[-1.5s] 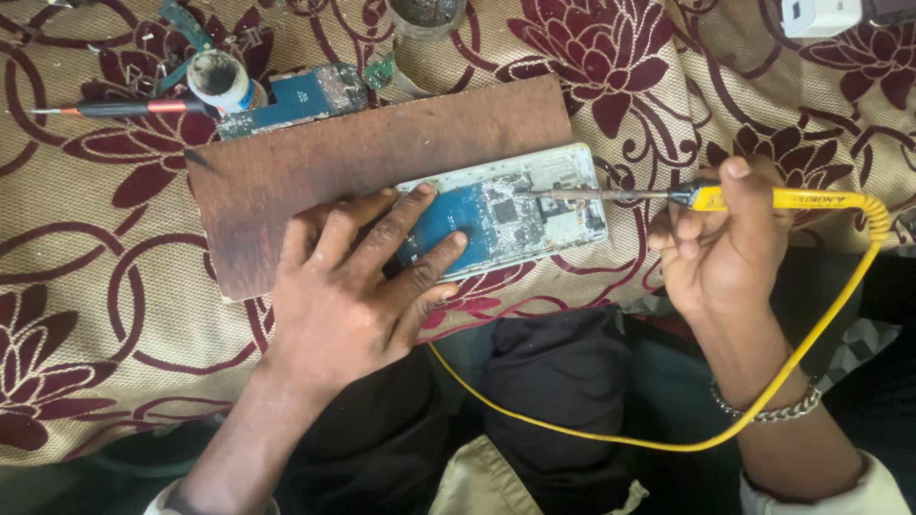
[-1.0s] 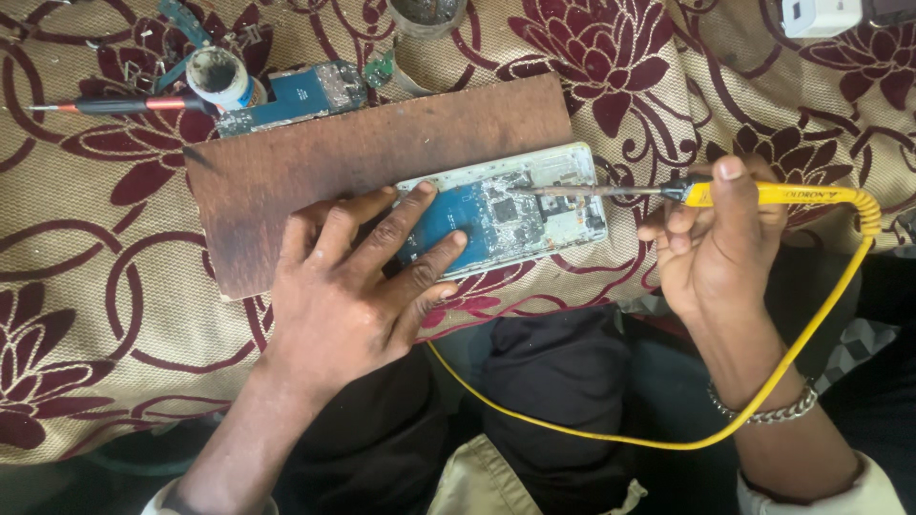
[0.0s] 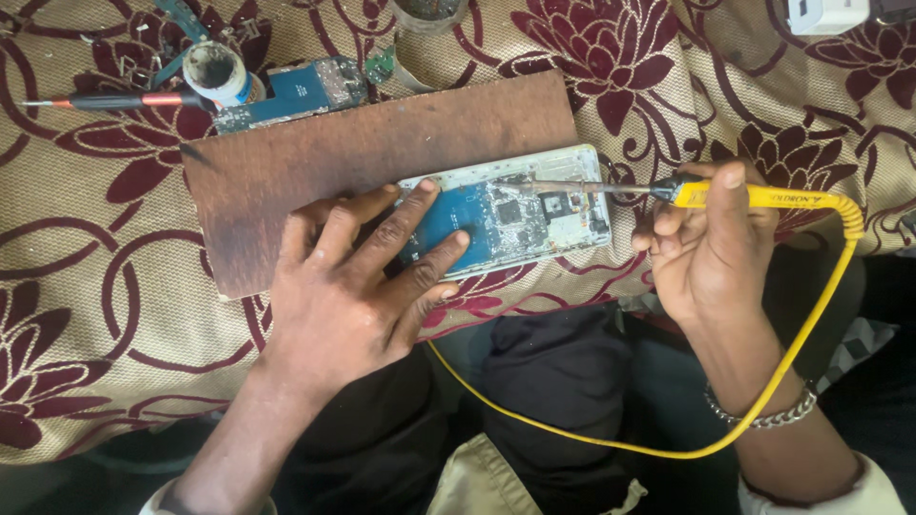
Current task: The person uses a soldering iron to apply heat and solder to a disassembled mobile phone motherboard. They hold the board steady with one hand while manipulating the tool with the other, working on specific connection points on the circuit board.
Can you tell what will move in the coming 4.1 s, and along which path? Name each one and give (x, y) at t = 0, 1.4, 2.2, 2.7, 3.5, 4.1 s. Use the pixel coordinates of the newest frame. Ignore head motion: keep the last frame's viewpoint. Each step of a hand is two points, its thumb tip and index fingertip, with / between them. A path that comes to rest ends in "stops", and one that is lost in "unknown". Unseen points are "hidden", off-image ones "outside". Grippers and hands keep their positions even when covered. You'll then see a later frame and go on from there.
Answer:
yellow soldering iron: (693, 195) (698, 208) (710, 205) (704, 209) (708, 203) (692, 187)
right hand: (745, 171)/(689, 187) (733, 166)/(708, 202) (753, 158)/(720, 209) (744, 164)/(718, 201) (760, 165)/(713, 213) (743, 182)/(694, 176)

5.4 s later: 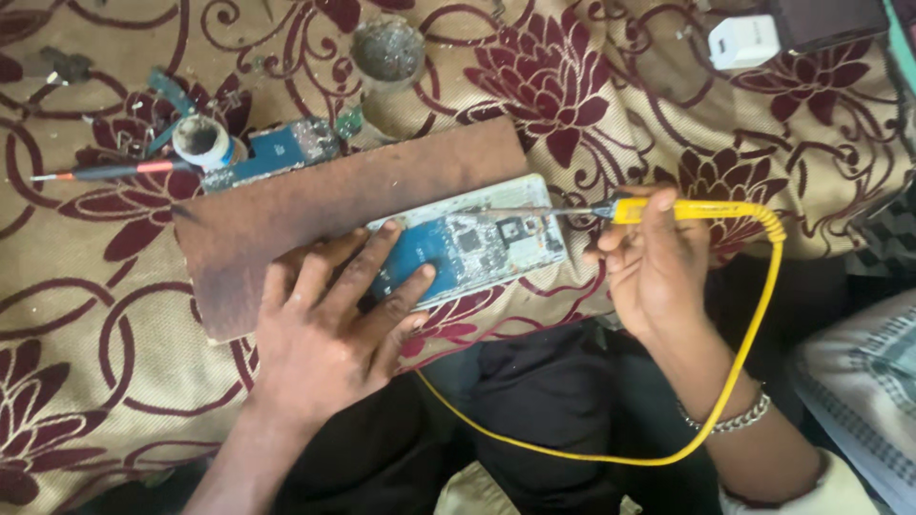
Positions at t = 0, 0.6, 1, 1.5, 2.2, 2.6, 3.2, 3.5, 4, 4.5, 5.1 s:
yellow soldering iron: (630, 210) (625, 217) (625, 217) (621, 219) (626, 215) (618, 217) (626, 219) (610, 223) (425, 301) (396, 314) (617, 247)
left hand: (418, 324)/(427, 276) (422, 319)/(424, 259) (423, 321)/(411, 251) (425, 318)/(405, 251) (421, 311)/(406, 244) (417, 311)/(403, 247) (427, 316)/(403, 250) (401, 327)/(377, 258) unknown
right hand: (673, 196)/(631, 194) (657, 201)/(627, 200) (651, 205)/(627, 202) (647, 208)/(625, 204) (663, 200)/(633, 200) (653, 204)/(620, 202) (663, 206)/(630, 199) (641, 213)/(609, 206) (447, 283)/(423, 286) (416, 297)/(399, 303) (652, 230)/(616, 241)

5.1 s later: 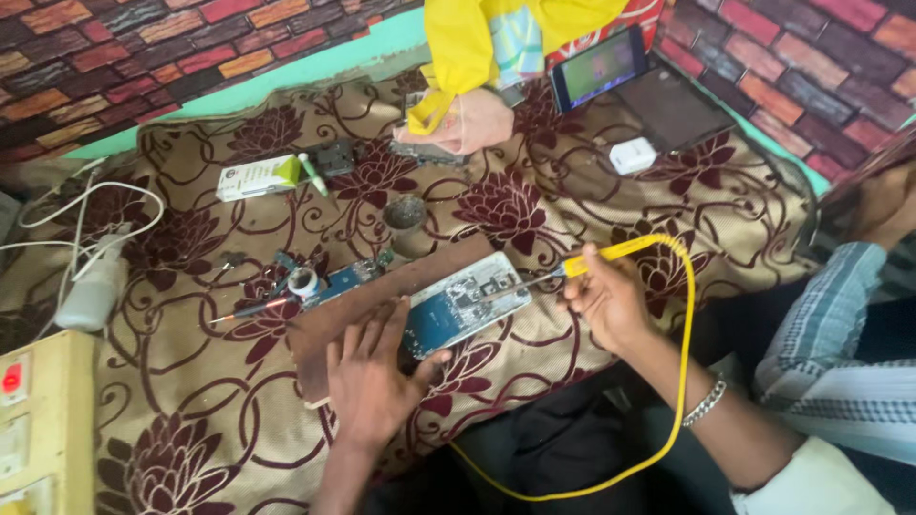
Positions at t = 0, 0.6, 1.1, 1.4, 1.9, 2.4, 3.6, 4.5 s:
yellow soldering iron: (575, 266) (604, 237) (604, 234) (602, 236) stops
left hand: (448, 352)/(399, 296) (452, 333)/(409, 279) (453, 328)/(423, 281) stops
right hand: (594, 248)/(575, 263) (626, 211)/(604, 232) (624, 207)/(606, 227) (620, 211)/(608, 227) (618, 211)/(605, 230) (616, 212)/(605, 230) (617, 212)/(609, 231) (607, 212)/(603, 232)

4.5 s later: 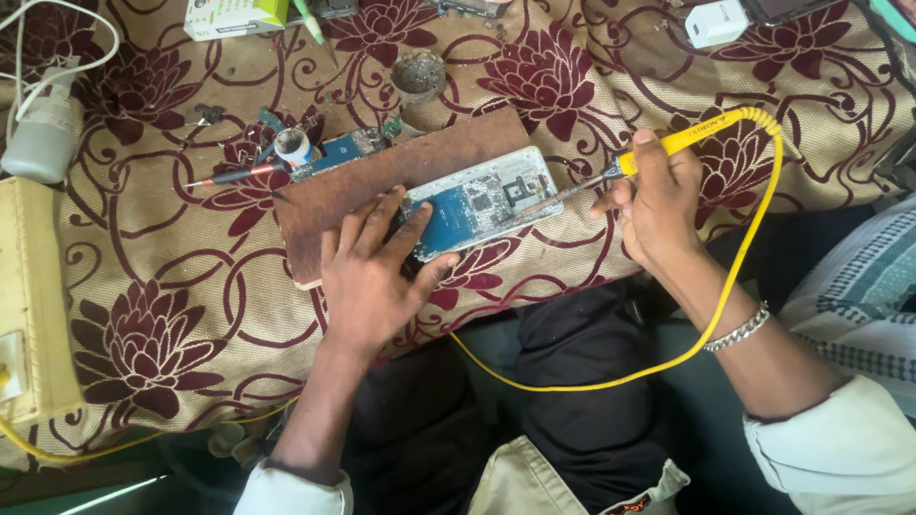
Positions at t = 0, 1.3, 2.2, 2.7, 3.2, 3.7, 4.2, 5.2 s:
right hand: (645, 131)/(636, 156) (645, 129)/(627, 149) (636, 135)/(617, 155) (651, 130)/(629, 151) (639, 138)/(615, 150) (641, 138)/(615, 149) (657, 131)/(633, 152) (645, 137)/(640, 162)

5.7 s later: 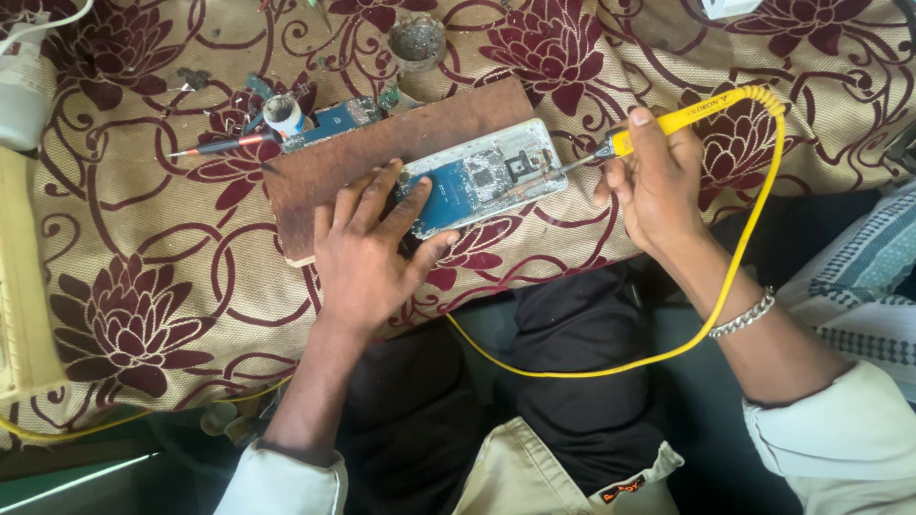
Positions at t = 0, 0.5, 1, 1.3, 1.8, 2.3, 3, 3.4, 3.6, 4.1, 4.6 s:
yellow soldering iron: (621, 143) (635, 133) (626, 139) (624, 140) (623, 140) (648, 133) (641, 136) (636, 137) (635, 137) (631, 138) (627, 138)
right hand: (642, 109)/(634, 135) (663, 100)/(642, 129) (650, 108)/(634, 129) (646, 109)/(634, 133) (640, 112)/(633, 130) (661, 108)/(656, 114) (656, 110)/(654, 118) (653, 108)/(654, 118) (652, 107)/(653, 120) (645, 107)/(647, 126) (644, 108)/(643, 125)

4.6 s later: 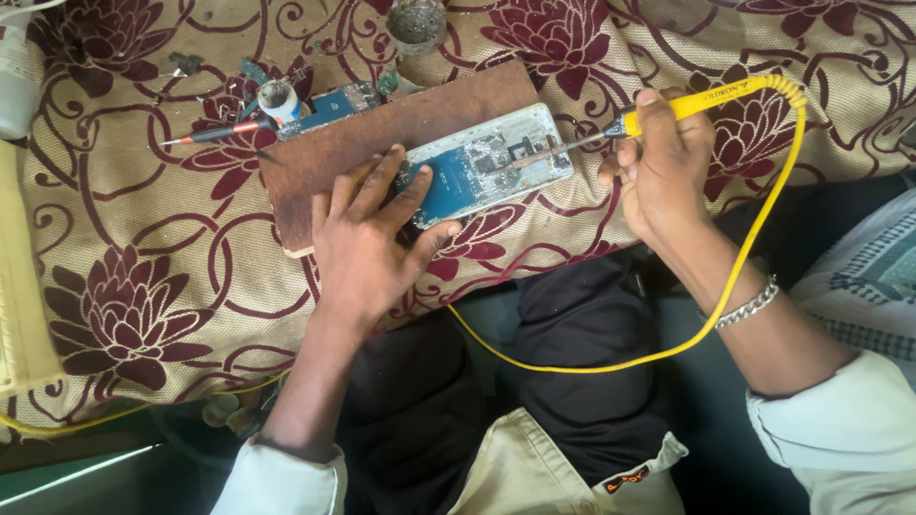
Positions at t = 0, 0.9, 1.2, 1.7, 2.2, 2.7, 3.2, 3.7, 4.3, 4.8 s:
yellow soldering iron: (633, 123) (630, 116) (630, 116) (630, 116) (649, 118) stops
right hand: (650, 92)/(649, 109) (657, 87)/(642, 114) (657, 87)/(641, 114) (656, 87)/(640, 116) (679, 80)/(662, 113) (680, 89)/(667, 94) (676, 88)/(666, 99) stops

